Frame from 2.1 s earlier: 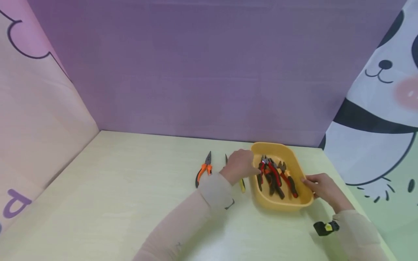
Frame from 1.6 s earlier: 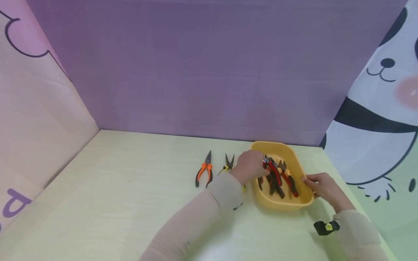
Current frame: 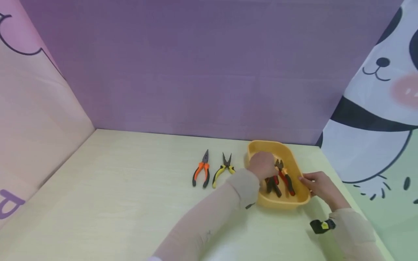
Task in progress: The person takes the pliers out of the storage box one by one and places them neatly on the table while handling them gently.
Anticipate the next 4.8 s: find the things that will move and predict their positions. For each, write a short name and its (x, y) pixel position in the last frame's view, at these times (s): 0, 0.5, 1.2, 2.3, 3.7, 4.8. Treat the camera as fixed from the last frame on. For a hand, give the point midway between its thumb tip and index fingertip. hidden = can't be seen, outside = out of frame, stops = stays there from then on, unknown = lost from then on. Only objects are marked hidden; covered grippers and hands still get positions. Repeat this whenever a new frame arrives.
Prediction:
red and black combination pliers: hidden hidden (267, 169) (267, 167) (269, 167) (275, 164)

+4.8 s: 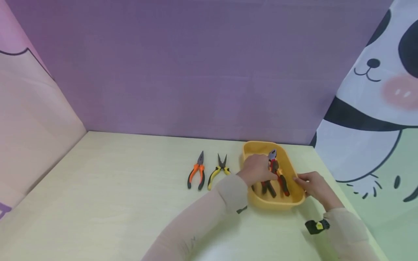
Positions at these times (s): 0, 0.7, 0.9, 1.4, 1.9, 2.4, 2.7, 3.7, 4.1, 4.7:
red and black combination pliers: (270, 165) (265, 164) (261, 164) (252, 164) (241, 165) (228, 163) (220, 163) (198, 162) (190, 162) (182, 163)
left hand: (273, 176) (264, 178) (260, 180) (251, 183) (240, 183) (227, 179) (218, 179) (198, 176) (191, 175) (184, 174)

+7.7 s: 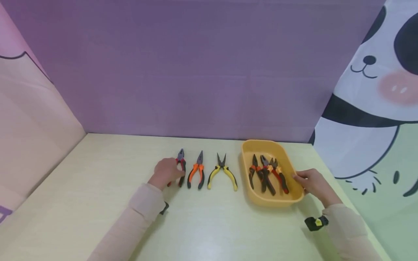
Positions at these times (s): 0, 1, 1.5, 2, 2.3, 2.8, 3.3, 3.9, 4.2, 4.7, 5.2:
left hand: (181, 174) (203, 166) (218, 165) (233, 165) (242, 166) (253, 170) (261, 172) (266, 177) (270, 179) (271, 181) (273, 183)

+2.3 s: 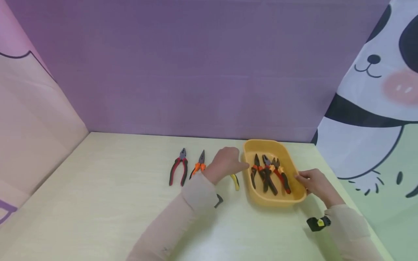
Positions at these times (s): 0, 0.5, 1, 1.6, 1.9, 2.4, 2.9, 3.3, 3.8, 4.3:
left hand: (244, 166) (255, 169) (263, 171) (268, 177) (272, 179) (273, 180) (276, 182) (278, 183) (282, 187) (285, 182)

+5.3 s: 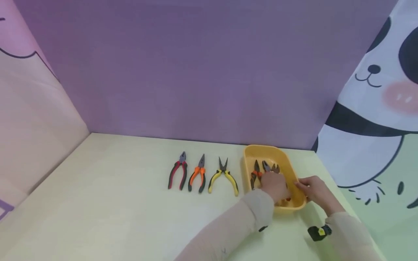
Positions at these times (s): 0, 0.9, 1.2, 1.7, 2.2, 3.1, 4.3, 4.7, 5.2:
black pliers with pale orange collars: (276, 177) (276, 176) (276, 177) (276, 177) (277, 174) (268, 165) (232, 161) (215, 161) (200, 162)
left hand: (285, 190) (282, 188) (282, 188) (280, 189) (279, 187) (266, 181) (230, 174) (213, 173) (199, 175)

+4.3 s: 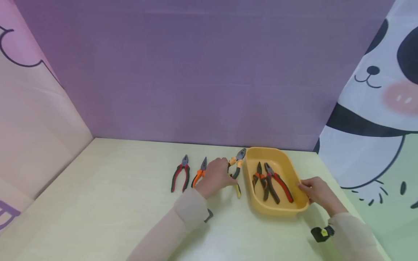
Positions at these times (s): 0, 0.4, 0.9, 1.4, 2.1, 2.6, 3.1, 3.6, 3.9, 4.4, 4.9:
black pliers with pale orange collars: (235, 165) (218, 165) (203, 166) (191, 166) (173, 167) (167, 169) (164, 171) stops
left hand: (234, 178) (216, 177) (202, 179) (191, 179) (174, 179) (167, 180) (165, 182) (166, 184) (166, 184) (166, 184) (169, 176)

